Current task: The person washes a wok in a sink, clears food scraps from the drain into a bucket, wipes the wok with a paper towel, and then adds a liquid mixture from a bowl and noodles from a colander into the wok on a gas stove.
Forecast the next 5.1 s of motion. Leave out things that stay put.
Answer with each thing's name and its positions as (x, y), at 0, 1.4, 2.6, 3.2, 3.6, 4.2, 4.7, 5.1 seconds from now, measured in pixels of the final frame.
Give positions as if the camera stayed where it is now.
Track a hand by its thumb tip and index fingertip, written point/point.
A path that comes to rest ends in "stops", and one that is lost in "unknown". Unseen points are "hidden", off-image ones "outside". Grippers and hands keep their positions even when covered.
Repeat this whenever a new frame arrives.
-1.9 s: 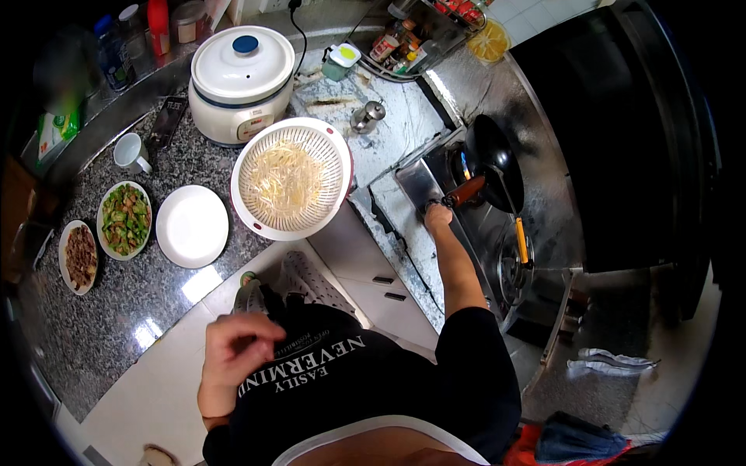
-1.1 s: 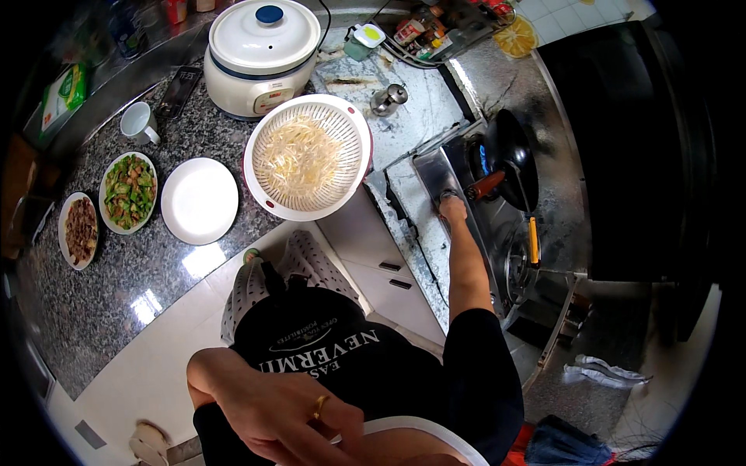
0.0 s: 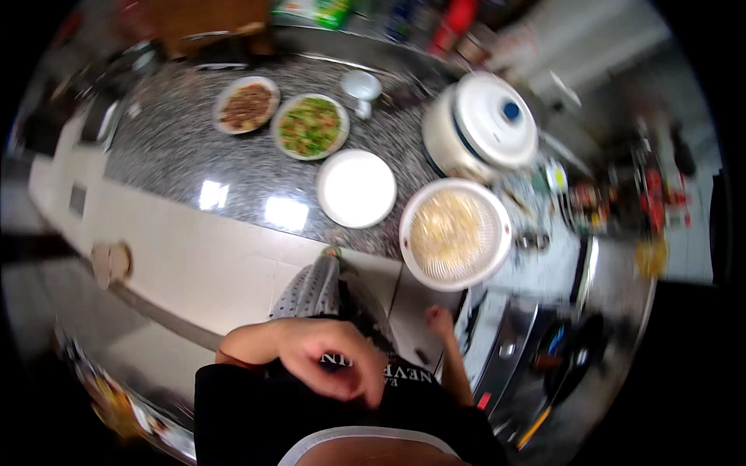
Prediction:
small crumpled white tissue: hidden hidden (64, 173) (66, 154) stops
left hand: (346, 397)/(371, 401) (117, 344)/(117, 333) (61, 184)/(67, 179) (63, 157)/(68, 152) (62, 151)/(67, 146) stops
right hand: (426, 314)/(428, 316) (171, 185)/(171, 187) (65, 176)/(64, 167) (130, 145)/(135, 138) (133, 147)/(140, 140) (133, 144)/(139, 138) stops

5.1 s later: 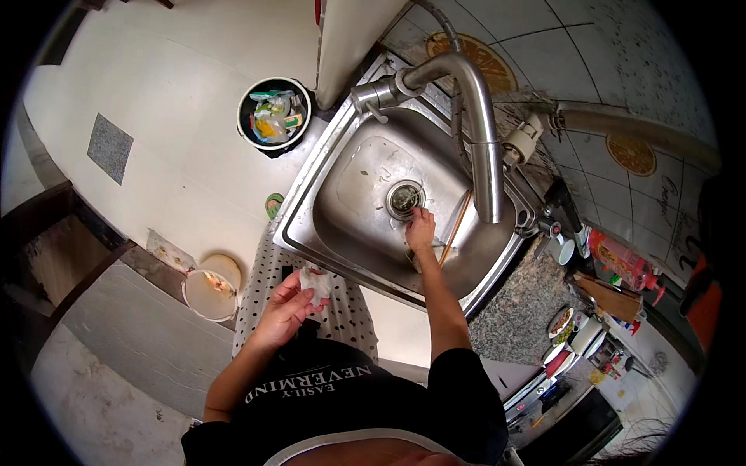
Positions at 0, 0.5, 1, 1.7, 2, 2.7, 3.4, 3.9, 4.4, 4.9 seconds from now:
metal sink drain strainer: (404, 198) (404, 198) (404, 198) (405, 200) (406, 201) (417, 190) (196, 282) (200, 285) (226, 290) (196, 322)
small crumpled white tissue: (315, 284) (308, 285) (305, 284) (306, 277) (307, 277) (270, 302) (255, 362) (293, 352) (292, 352) (275, 350)
left hand: (309, 291)/(316, 271) (302, 290)/(309, 273) (299, 290)/(307, 272) (299, 285)/(307, 268) (301, 285)/(308, 265) (264, 311)/(267, 293) (256, 363)/(256, 359) (292, 351)/(291, 351) (291, 352)/(290, 350) (273, 349)/(273, 346)
right hand: (408, 223)/(410, 210) (425, 205)/(429, 194) (411, 208)/(404, 199) (394, 223)/(397, 209) (399, 219)/(399, 211) (430, 205)/(427, 197) (227, 279)/(216, 279) (211, 274)/(210, 276) (234, 282)/(237, 285) (217, 317)/(215, 316)

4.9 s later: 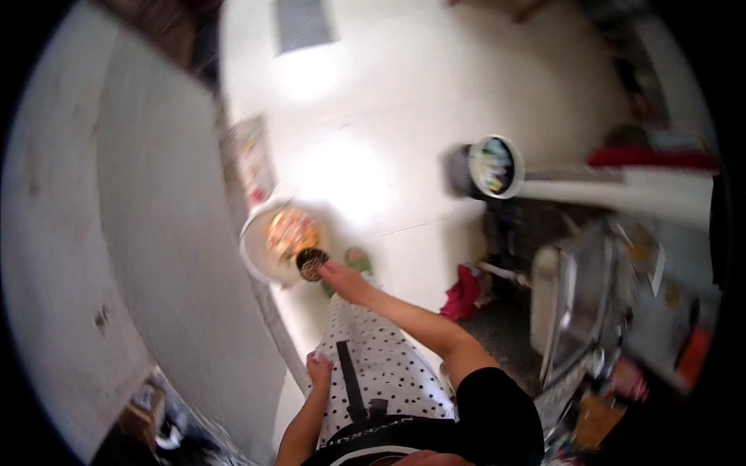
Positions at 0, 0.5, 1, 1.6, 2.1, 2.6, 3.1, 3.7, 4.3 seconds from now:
metal sink drain strainer: (311, 263) (572, 280) (531, 285) (550, 290) stops
small crumpled white tissue: (322, 356) (323, 298) (447, 240) hidden hidden hidden hidden hidden hidden
left hand: (322, 354)/(319, 351) (323, 298)/(322, 293) (450, 238)/(444, 231) (493, 198)/(486, 199) (613, 107)/(607, 107) unknown
right hand: (330, 279)/(326, 274) (561, 293)/(562, 291) (519, 294)/(518, 290) (540, 340)/(542, 337) (551, 336)/(554, 336) (557, 329)/(560, 337) (543, 332)/(548, 346) (552, 315)/(555, 329) (524, 323)/(529, 336)

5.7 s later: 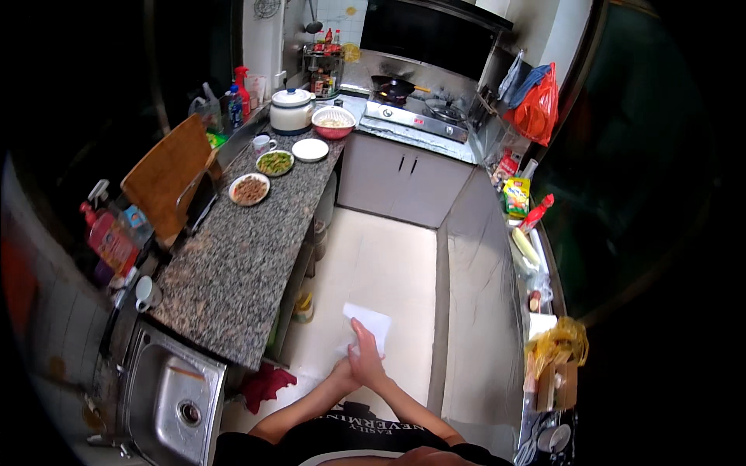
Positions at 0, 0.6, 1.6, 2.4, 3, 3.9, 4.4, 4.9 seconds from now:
metal spatula with yellow handle: (414, 86) (414, 86) (414, 86) (414, 86) (414, 86) (429, 89) (442, 94) (445, 94)
white paper towel sheet: (367, 327) (398, 217) (380, 133) (361, 88) (386, 95) (374, 80) (373, 93) (374, 107)
left hand: (355, 344)/(371, 343) (402, 220)/(408, 222) (380, 122)/(386, 124) (362, 80)/(366, 82) (383, 89)/(387, 92) (373, 72)/(374, 73) (374, 83)/(373, 85) (376, 100)/(377, 100)
right hand: (350, 346)/(357, 321) (410, 207)/(410, 203) (399, 112)/(390, 113) (474, 23)/(483, 23) (391, 96)/(385, 88) (438, 93)/(437, 95) (453, 100)/(454, 104) (455, 98)/(456, 104)

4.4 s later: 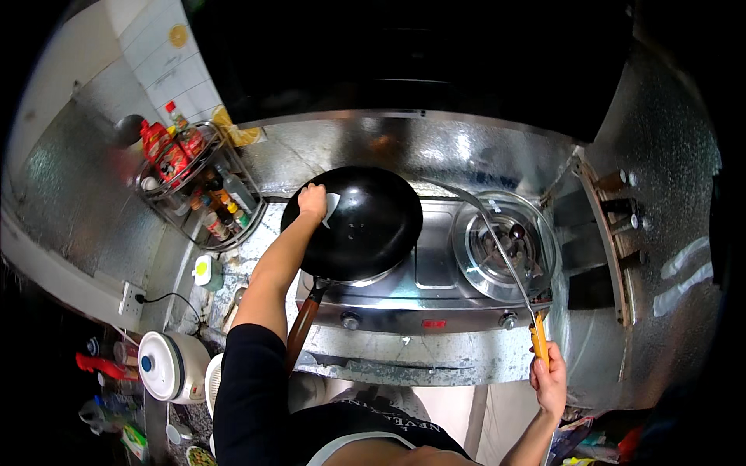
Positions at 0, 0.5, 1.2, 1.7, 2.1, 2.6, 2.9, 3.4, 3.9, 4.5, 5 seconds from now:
metal spatula with yellow handle: (509, 266) (520, 270) (504, 252) (423, 247) (423, 216) (415, 240) (400, 257) stops
white paper towel sheet: (330, 206) (340, 243) (306, 253) (202, 321) outside outside stops
grey cabinet door with black handle: (459, 385) (459, 385) (459, 385) (459, 385) (459, 385) (459, 385) (459, 385) (459, 385) (459, 385) (465, 378) (483, 413)
left hand: (319, 193)/(319, 194) (336, 236)/(340, 230) (305, 244)/(311, 244) (198, 322)/(197, 314) outside outside (195, 380)/(186, 368) (266, 300)/(259, 285) (256, 302)/(244, 284) (378, 409)/(376, 407) (416, 350)/(420, 352)
right hand: (538, 358)/(536, 353) (546, 361)/(544, 353) (533, 340)/(535, 328) (472, 279)/(472, 268) (457, 249)/(464, 233) (450, 265)/(460, 237) (420, 324)/(433, 297) (436, 429)/(440, 420) (436, 414)/(435, 412) (416, 396)/(416, 397) (455, 459)/(459, 452)

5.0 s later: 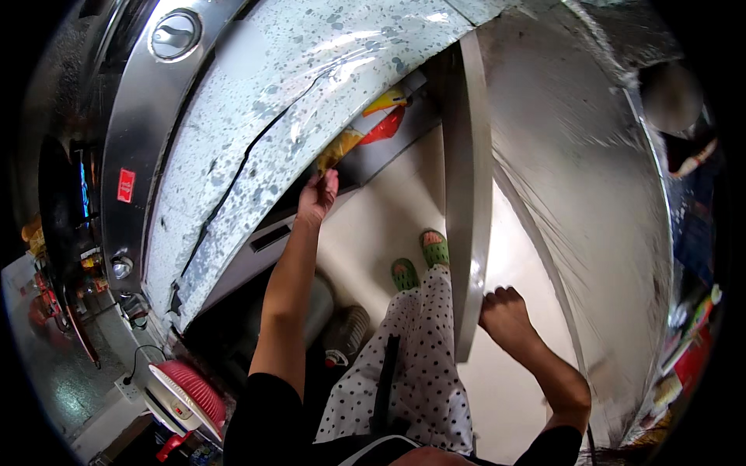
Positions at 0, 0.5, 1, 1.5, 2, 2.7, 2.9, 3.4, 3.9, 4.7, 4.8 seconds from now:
metal spatula with yellow handle: (40, 214) (40, 214) (40, 214) (40, 214) (40, 214) (40, 214) (55, 179) (54, 320) (210, 421) (226, 410) (225, 408)
grey cabinet door with black handle: (469, 198) (496, 194) (490, 203) (445, 199) (399, 137) hidden hidden hidden hidden hidden hidden
white bowl of yellow mixture with spoon: hidden hidden hidden (338, 330) (261, 404) (186, 373) (181, 376) (214, 411) (275, 450) (263, 452) (259, 450)
left hand: (315, 174)/(325, 170) (308, 152)/(314, 140) (338, 194)/(347, 179) (335, 364)/(340, 341) (273, 436)/(273, 412) (206, 407)/(203, 378) (202, 407)/(200, 381) (236, 437)/(238, 417) outside/(299, 455) outside/(283, 456) outside/(279, 455)
right hand: (481, 315)/(481, 296) (501, 323)/(492, 317) (501, 309)/(498, 304) (444, 287)/(440, 279) (331, 202)/(341, 194) (48, 203)/(27, 180) (64, 164)/(55, 139) (59, 334)/(54, 326) (167, 402)/(164, 405) (186, 385)/(181, 392) (184, 383)/(181, 390)

